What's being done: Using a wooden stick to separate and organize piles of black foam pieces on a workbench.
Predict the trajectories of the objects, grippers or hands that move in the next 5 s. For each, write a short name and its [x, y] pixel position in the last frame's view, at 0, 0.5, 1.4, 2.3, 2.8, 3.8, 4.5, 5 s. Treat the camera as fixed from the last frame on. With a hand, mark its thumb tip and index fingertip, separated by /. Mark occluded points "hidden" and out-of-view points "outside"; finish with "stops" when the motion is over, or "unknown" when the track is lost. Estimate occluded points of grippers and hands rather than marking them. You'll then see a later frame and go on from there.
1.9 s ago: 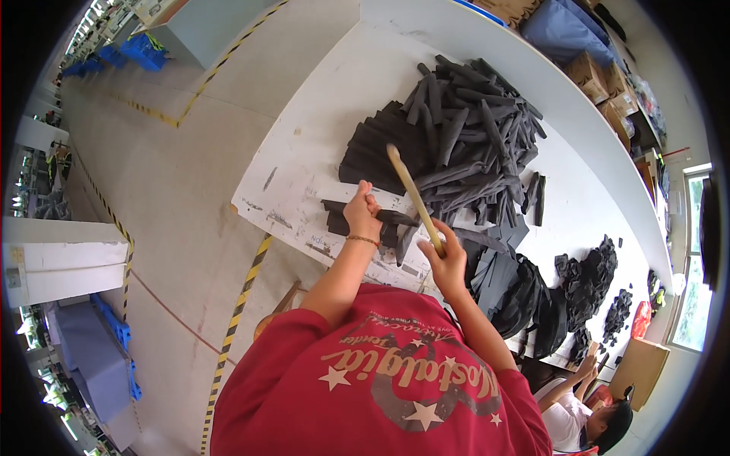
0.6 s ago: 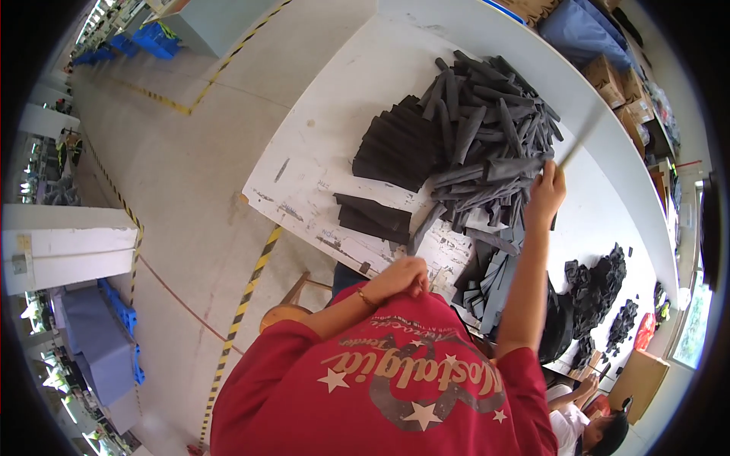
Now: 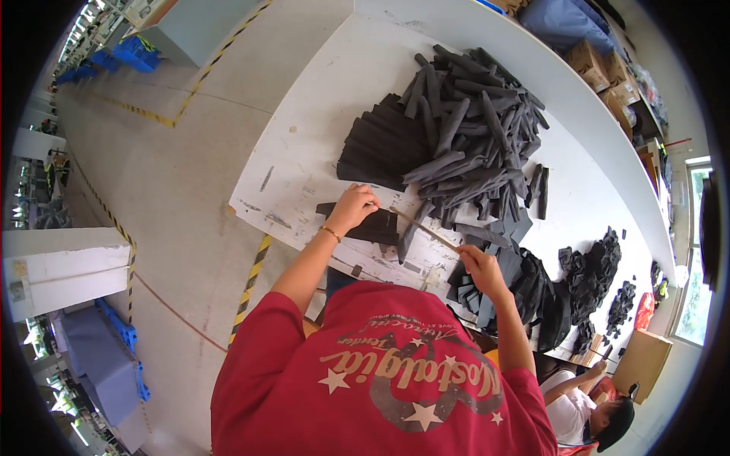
wooden stick: [422, 228] [415, 233] [392, 241] [413, 151] [538, 146] [534, 164] [422, 234] [381, 229]
black fabric strip: [358, 212] [362, 216] [358, 216] [407, 215] [496, 174] [482, 176] hidden hidden
black fabric strip: hidden hidden hidden hidden [360, 212] [360, 212] [361, 216] [379, 227]
left hand: [376, 209]/[376, 206] [386, 212]/[386, 211] [356, 184]/[362, 192] [411, 203]/[415, 214] [416, 254]/[415, 269] [400, 228]/[396, 221] [380, 221]/[377, 218] [365, 204]/[373, 196]
right hand: [465, 255]/[461, 251] [438, 247]/[434, 239] [414, 270]/[414, 271] [422, 205]/[423, 208] [528, 161]/[529, 167] [518, 172]/[531, 162] [463, 253]/[458, 244] [404, 248]/[398, 234]

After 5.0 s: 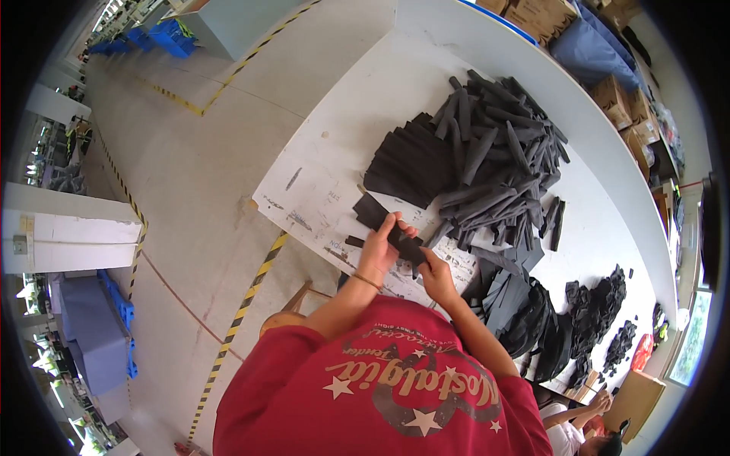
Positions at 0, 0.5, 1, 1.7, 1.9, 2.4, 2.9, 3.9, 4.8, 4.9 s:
wooden stick: [401, 242] [408, 263] [475, 278] [515, 154] [548, 182] [466, 245] [444, 248] [394, 230] [423, 259] [416, 260]
black fabric strip: [400, 239] [378, 215] [386, 220] [475, 229] [491, 220] [489, 212] hidden hidden hidden hidden
black fabric strip: [374, 214] [374, 214] [374, 214] [374, 214] [374, 214] [390, 218] [387, 217] [389, 228] [399, 217] [394, 213]
left hand: [391, 215]/[398, 210] [374, 194]/[381, 199] [350, 169]/[360, 172] [461, 255]/[459, 267] [449, 266]/[447, 279] [399, 235]/[400, 231] [399, 227]/[400, 224] [391, 212]/[399, 210] [389, 196]/[404, 205] [387, 191]/[396, 200]
right hand: [421, 263]/[417, 249] [430, 298]/[428, 298] [469, 322]/[472, 314] [497, 207]/[496, 218] [533, 186]/[528, 195] [495, 265]/[494, 258] [481, 274]/[480, 268] [417, 261]/[414, 252] [439, 296]/[437, 298] [436, 299]/[436, 302]

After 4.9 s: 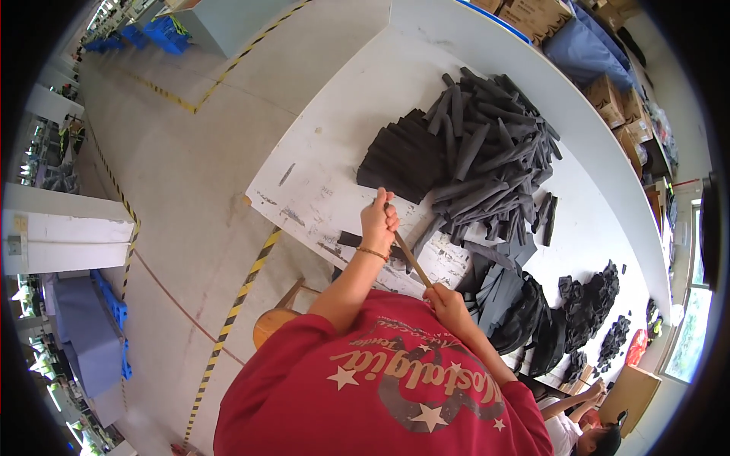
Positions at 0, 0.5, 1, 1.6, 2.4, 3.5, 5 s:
wooden stick: [409, 254] [413, 258] [416, 178] [576, 157] [435, 253] [396, 253] [411, 258]
black fabric strip: [387, 206] [394, 206] [408, 222] [514, 205] hidden hidden hidden
black fabric strip: [356, 241] [356, 241] [356, 241] [356, 241] [384, 231] [368, 224] [387, 216]
left hand: [379, 185]/[389, 195] [392, 190]/[398, 190] [378, 187]/[386, 190] [428, 269]/[421, 283] [376, 236]/[377, 229] [370, 194]/[374, 202] [385, 186]/[398, 188]
right hand: [430, 293]/[430, 296] [431, 297]/[430, 302] [419, 237]/[428, 227] [542, 175]/[531, 182] [478, 277]/[476, 271] [413, 282]/[410, 280] [431, 304]/[432, 307]

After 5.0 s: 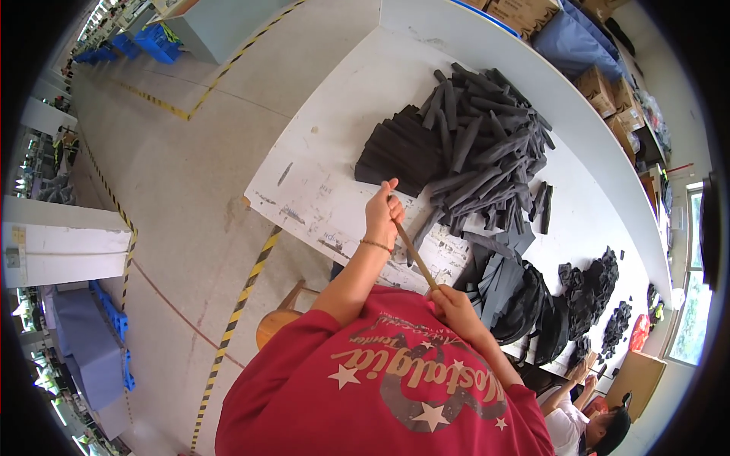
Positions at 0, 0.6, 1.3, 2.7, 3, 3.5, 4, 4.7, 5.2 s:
wooden stick: [413, 251] [427, 248] [428, 255] [501, 180] [473, 216] [436, 184] [414, 129] [449, 199] [451, 206]
black fabric strip: [391, 201] [408, 198] [412, 202] hidden hidden hidden hidden hidden hidden
stack of flat black strips: [399, 153] [399, 153] [399, 153] [399, 153] [399, 153] [398, 156] [378, 192] stops
left hand: [384, 181]/[397, 183] [359, 173]/[378, 181] [398, 179]/[407, 201] [406, 208]/[405, 205] [411, 173]/[414, 169] [421, 143]/[419, 130] [391, 192]/[385, 170] [402, 198]/[402, 187] [401, 182]/[399, 178]
right hand: [435, 295]/[436, 298] [454, 298]/[448, 305] [456, 304]/[452, 309] [497, 223]/[510, 217] [486, 259]/[488, 249] [452, 225]/[456, 219] [425, 162]/[431, 160] [469, 235]/[470, 232] [477, 241]/[479, 236]

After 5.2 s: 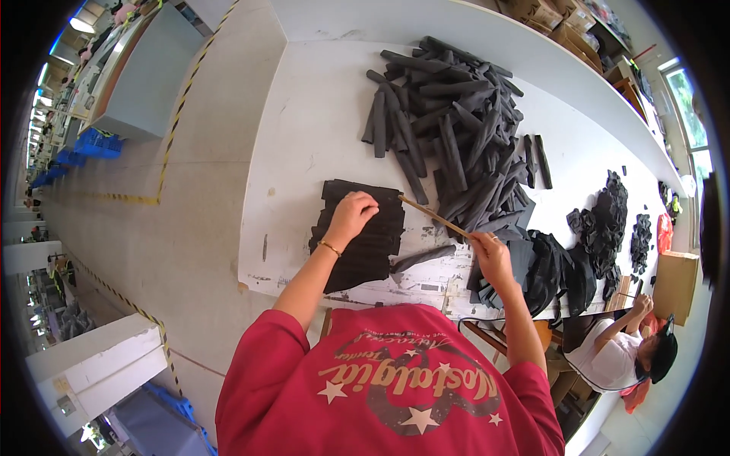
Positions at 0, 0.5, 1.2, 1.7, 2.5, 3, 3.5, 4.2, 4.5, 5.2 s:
wooden stick: [436, 217] [438, 211] [420, 223] [376, 201] [424, 255] [436, 235] [434, 188] [484, 116] [447, 220] [380, 218]
black fabric strip: [364, 190] [364, 194] [398, 208] [385, 216] [402, 226] [390, 219] [407, 234] [475, 148] [458, 140] hidden
black fabric strip: hidden hidden hidden hidden hidden hidden hidden hidden [366, 203] [378, 224]
left hand: [377, 211]/[373, 208] [377, 209]/[374, 203] [417, 223]/[414, 216] [373, 201]/[383, 198] [369, 197]/[392, 200] [352, 192]/[362, 201] [372, 195]/[382, 203] [389, 213]/[386, 210] [378, 212]/[379, 206] [364, 203]/[373, 199]
right hand: [474, 243]/[475, 237] [492, 234]/[490, 227] [439, 233]/[436, 224] [405, 245]/[409, 239] [441, 286]/[440, 288] [431, 267]/[441, 246] [418, 243]/[426, 240] [500, 161]/[503, 154] [491, 237]/[488, 233] [414, 244]/[406, 228]

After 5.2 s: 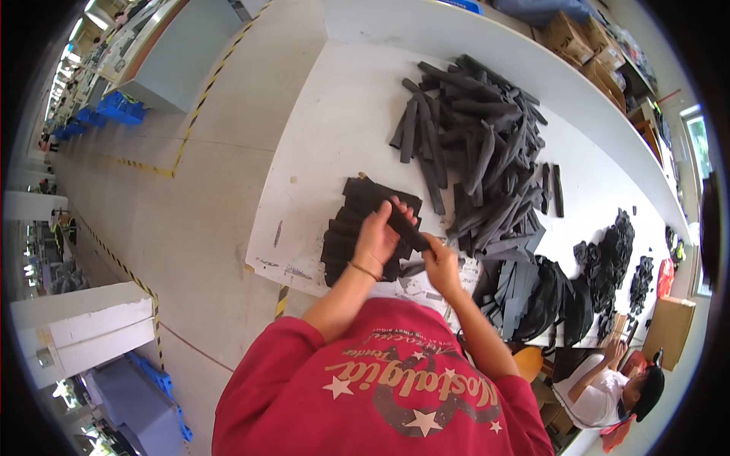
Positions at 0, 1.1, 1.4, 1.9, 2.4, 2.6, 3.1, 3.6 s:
wooden stick: [399, 221] [418, 208] [416, 205] [549, 139] [454, 233] [449, 232] [427, 231] [405, 231]
black fabric strip: [400, 223] [409, 228] [427, 240] [496, 153] [453, 154] stops
black fabric strip: hidden hidden hidden hidden [385, 208] [387, 211] [406, 197] [398, 219]
left hand: [387, 203]/[396, 201] [376, 187]/[382, 197] [437, 242]/[433, 247] [416, 257]/[416, 258] [398, 216]/[396, 213] [399, 217]/[398, 214] [439, 225]/[440, 217] [386, 196]/[395, 200]
right hand: [427, 251]/[423, 234] [420, 241]/[428, 234] [438, 234]/[441, 233] [533, 155]/[544, 156] [491, 251]/[492, 248] [485, 249]/[487, 246] [441, 239]/[441, 226] [419, 255]/[420, 252]

